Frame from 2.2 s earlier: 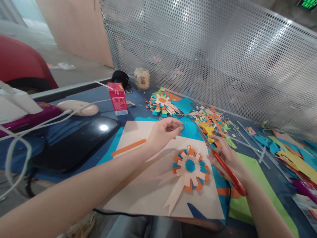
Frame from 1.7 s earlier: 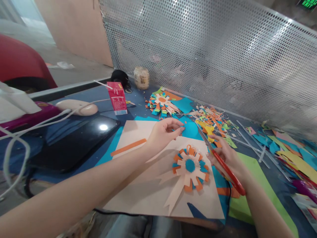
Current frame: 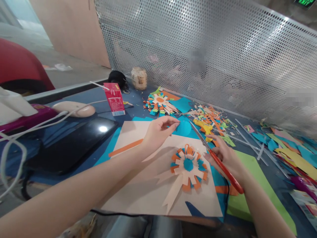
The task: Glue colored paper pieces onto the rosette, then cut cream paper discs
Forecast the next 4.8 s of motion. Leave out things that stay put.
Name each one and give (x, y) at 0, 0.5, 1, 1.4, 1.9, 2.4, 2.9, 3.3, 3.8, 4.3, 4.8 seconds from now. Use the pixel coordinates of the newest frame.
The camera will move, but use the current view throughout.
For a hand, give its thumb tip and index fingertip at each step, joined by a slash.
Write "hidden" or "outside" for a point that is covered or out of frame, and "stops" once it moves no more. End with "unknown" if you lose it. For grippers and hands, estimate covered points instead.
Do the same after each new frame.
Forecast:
red-handled scissors: (216, 159) (214, 158) (210, 156) (207, 157) (206, 157) (205, 156) (209, 147) (207, 143) (222, 136) (220, 140) (218, 147)
blue paper disc: (184, 128) (185, 129) (185, 131) (187, 132) (186, 150) (181, 134) (197, 146) (199, 140) (214, 133) (208, 137) (202, 145)
left hand: (179, 124)/(179, 124) (181, 127)/(180, 126) (186, 131)/(181, 128) (186, 130)/(183, 132) (187, 152)/(185, 145) (183, 132)/(180, 132) (182, 161)/(182, 156) (179, 135)/(179, 136) (213, 123)/(209, 116) (206, 146)/(200, 143) (203, 141)/(193, 145)
right hand: (202, 154)/(204, 138) (200, 154)/(203, 140) (200, 155)/(202, 139) (197, 158)/(198, 140) (196, 157)/(199, 140) (195, 154)/(201, 138) (199, 150)/(207, 135) (200, 145)/(207, 134) (215, 134)/(224, 131) (209, 139)/(218, 133) (201, 152)/(211, 136)

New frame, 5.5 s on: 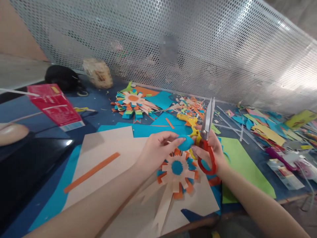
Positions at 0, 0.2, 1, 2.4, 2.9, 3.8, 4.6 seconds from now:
red-handled scissors: (206, 139) (209, 142) (200, 150) (200, 152) (200, 152) (200, 152) hidden
blue paper disc: (186, 143) (185, 143) (177, 129) (177, 129) (177, 129) (175, 127) (171, 124)
left hand: (187, 141)/(181, 143) (187, 142)/(183, 143) (178, 133)/(170, 138) (177, 132)/(170, 141) (177, 132)/(170, 142) (174, 130)/(167, 136) (170, 126)/(164, 122)
right hand: (191, 147)/(198, 131) (193, 148)/(200, 133) (187, 157)/(193, 133) (189, 157)/(192, 136) stops

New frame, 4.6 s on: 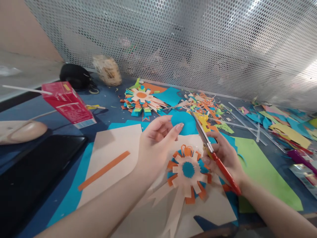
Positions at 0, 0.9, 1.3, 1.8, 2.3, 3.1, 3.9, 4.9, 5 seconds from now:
blue paper disc: (183, 124) (195, 133) (200, 145) (186, 131) (186, 131) (184, 129) (183, 128) (181, 124) (180, 124)
left hand: (182, 126)/(175, 122) (194, 136)/(187, 138) (199, 148)/(199, 146) (188, 131)/(179, 135) (189, 131)/(179, 134) (188, 130)/(181, 130) (184, 128)/(183, 130) (179, 122)/(174, 121) (179, 121)/(173, 119)

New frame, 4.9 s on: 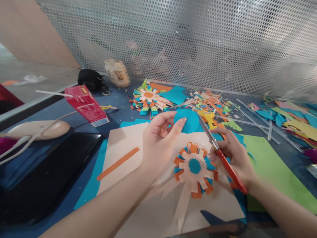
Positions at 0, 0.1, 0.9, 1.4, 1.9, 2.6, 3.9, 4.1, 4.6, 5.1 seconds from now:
red-handled scissors: (220, 153) (220, 153) (219, 152) (217, 147) (217, 147) (218, 150) stops
left hand: (185, 119)/(180, 118) (184, 118)/(179, 116) (182, 118)/(180, 120) (185, 124)/(187, 119) (184, 123)/(185, 116) (188, 125)/(185, 119) (188, 125)/(184, 120) (187, 125)/(184, 120) (185, 121)/(183, 116) (185, 120)/(185, 115)
right hand: (206, 156)/(210, 135) (206, 156)/(210, 135) (205, 155)/(209, 134) (203, 148)/(210, 132) (203, 150)/(210, 132) (205, 154)/(209, 131) stops

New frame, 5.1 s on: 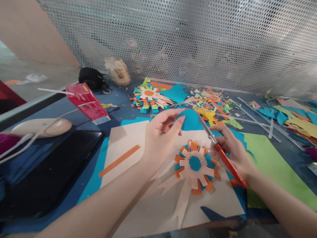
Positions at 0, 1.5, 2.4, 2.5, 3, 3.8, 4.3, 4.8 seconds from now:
right hand: (205, 152)/(208, 132) (204, 153)/(207, 135) (205, 153)/(207, 136) (205, 153)/(207, 136) (205, 153)/(206, 135) (205, 153)/(204, 136) (205, 153)/(204, 137) (205, 145)/(207, 133)

